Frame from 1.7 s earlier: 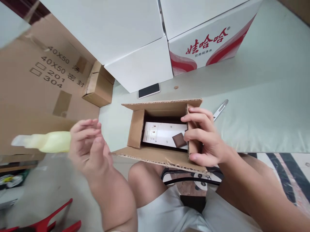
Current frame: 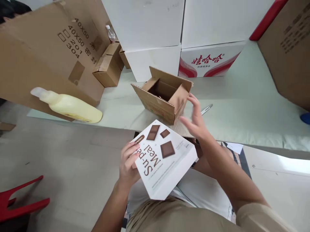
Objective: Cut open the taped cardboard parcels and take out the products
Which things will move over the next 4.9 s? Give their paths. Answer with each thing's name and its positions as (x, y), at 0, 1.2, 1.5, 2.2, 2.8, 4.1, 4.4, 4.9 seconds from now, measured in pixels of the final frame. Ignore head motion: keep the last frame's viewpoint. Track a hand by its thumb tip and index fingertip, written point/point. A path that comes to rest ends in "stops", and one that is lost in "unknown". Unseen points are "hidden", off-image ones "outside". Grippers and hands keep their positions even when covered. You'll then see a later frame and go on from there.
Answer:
wide brown cardboard parcel: (162, 97) (162, 92) (162, 92) (162, 92) (160, 91) (258, 67) (255, 57) (244, 45)
white Su-per Meal box: (164, 158) (238, 69) (252, 94) (242, 57) (208, 59) hidden hidden hidden
left hand: (146, 158)/(141, 156) (222, 80)/(214, 87) (188, 129)/(184, 132) (178, 138)/(176, 139) (176, 135)/(174, 138) (175, 123)/(170, 127) stops
right hand: (177, 118)/(182, 100) (261, 74)/(246, 77) (260, 98)/(270, 97) (234, 68)/(241, 62) (179, 107)/(167, 100) (273, 81)/(275, 77) (266, 66)/(271, 61) (235, 60)/(254, 35)

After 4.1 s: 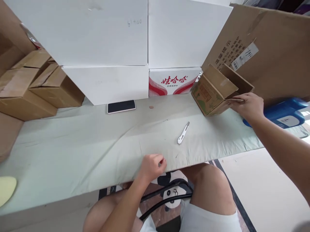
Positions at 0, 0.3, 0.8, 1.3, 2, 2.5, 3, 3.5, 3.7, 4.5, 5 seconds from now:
wide brown cardboard parcel: (218, 90) (212, 82) (202, 72) hidden hidden hidden hidden hidden hidden hidden hidden
narrow taped cardboard parcel: (59, 87) (59, 87) (59, 87) (59, 87) (40, 100) (83, 155) (149, 134) (159, 139) (144, 144) (141, 144) (147, 139)
white utility knife: (183, 133) (183, 133) (183, 133) (183, 133) (183, 133) (183, 133) (192, 132) (205, 132) (210, 130) (177, 130) (174, 128)
left hand: (162, 159)/(158, 167) (162, 155)/(160, 163) (161, 157)/(158, 164) (125, 151)/(111, 161) (100, 149)/(89, 165) (71, 151)/(67, 145) (136, 138)/(133, 125) (139, 144)/(138, 133) (141, 146)/(142, 134) (149, 150)/(149, 138) (148, 149)/(148, 137)
right hand: (231, 102)/(230, 98) (222, 89)/(223, 85) (198, 83)/(207, 66) (111, 111)/(107, 105) (59, 104)/(61, 96) (150, 136)/(144, 126) (184, 135)/(183, 126) (197, 132)/(197, 126) (198, 126)/(198, 125) (156, 137)/(154, 142) (154, 133)/(159, 145)

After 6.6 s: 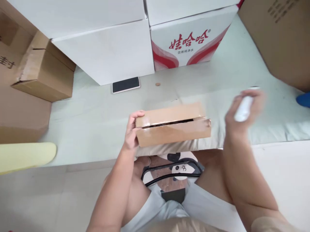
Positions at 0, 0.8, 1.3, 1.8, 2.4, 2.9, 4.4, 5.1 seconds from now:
narrow taped cardboard parcel: (172, 125) (177, 128) (178, 128) (183, 124) (173, 127) (172, 123) (169, 120) (172, 122)
yellow COME ON product box: hidden (180, 129) (180, 129) (170, 125) (170, 126) (187, 123) (186, 115) (173, 119)
white utility knife: (245, 107) (218, 110) stops
left hand: (140, 129)/(141, 116) (143, 127)/(151, 130) (147, 129)/(153, 126) (170, 124)/(148, 128) (171, 120)/(162, 120) (182, 113)/(175, 118) (203, 133)/(191, 131) (178, 113)/(155, 111)
right hand: (215, 99)/(214, 93) (220, 129)/(192, 128) (230, 138)/(210, 128) (203, 147)/(213, 122) (191, 147)/(210, 114) (188, 145)/(206, 107) (186, 146)/(203, 108) (188, 145)/(204, 108)

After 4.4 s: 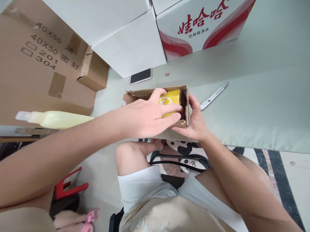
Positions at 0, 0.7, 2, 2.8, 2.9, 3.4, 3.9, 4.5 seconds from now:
narrow taped cardboard parcel: (160, 106) (161, 108) (214, 61) (209, 65) stops
yellow COME ON product box: (169, 102) (163, 106) (138, 142) (152, 164) (152, 138) (125, 60) outside (268, 21)
left hand: (176, 118)/(172, 117) (162, 99)/(147, 97) (123, 143)/(130, 136) (118, 172)/(138, 138) (127, 155)/(136, 119) (114, 76)/(117, 63) (152, 129)/(155, 121) (153, 126)/(155, 122)
right hand: (171, 132)/(188, 96) (171, 131)/(188, 95) (196, 90)/(248, 61) (151, 182)/(168, 147) (146, 153)/(161, 125) (121, 76)/(137, 58) outside (290, 12)/(284, 15)

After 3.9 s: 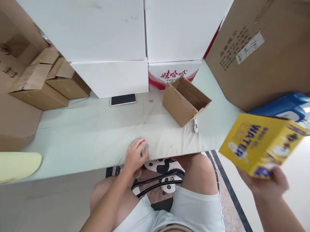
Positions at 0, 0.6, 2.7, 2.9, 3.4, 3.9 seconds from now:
narrow taped cardboard parcel: (185, 101) (185, 101) (209, 75) (201, 81) stops
yellow COME ON product box: (262, 145) (202, 84) hidden hidden hidden hidden
narrow taped cardboard parcel: (68, 79) (68, 79) (68, 79) (68, 79) (68, 79) (63, 92)
left hand: (149, 151)/(150, 143) (148, 148)/(148, 143) (148, 149)/(148, 144) (148, 149)/(149, 144) (151, 149)/(149, 149) (141, 147)/(138, 153)
right hand: (263, 150)/(255, 134) (209, 84)/(208, 85) (218, 76)/(209, 79) (205, 78)/(197, 84) (131, 102)/(131, 100) (69, 104)/(65, 90)

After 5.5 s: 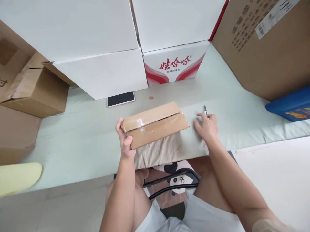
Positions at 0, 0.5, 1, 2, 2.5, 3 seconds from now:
white utility knife: (206, 113) (202, 111) (183, 153) (205, 119) (188, 112) (188, 112)
narrow taped cardboard parcel: (155, 126) (163, 136) (160, 137) (164, 135) (165, 134) (160, 139)
left hand: (129, 137)/(120, 120) (136, 144)/(136, 129) (141, 144)/(137, 132) (138, 144)/(134, 131) (136, 140)/(128, 134) (109, 153)/(125, 150)
right hand: (196, 120)/(197, 115) (199, 115)/(201, 108) (189, 152)/(177, 144) (207, 112)/(208, 107) (195, 122)/(193, 122) (204, 141)/(186, 138)

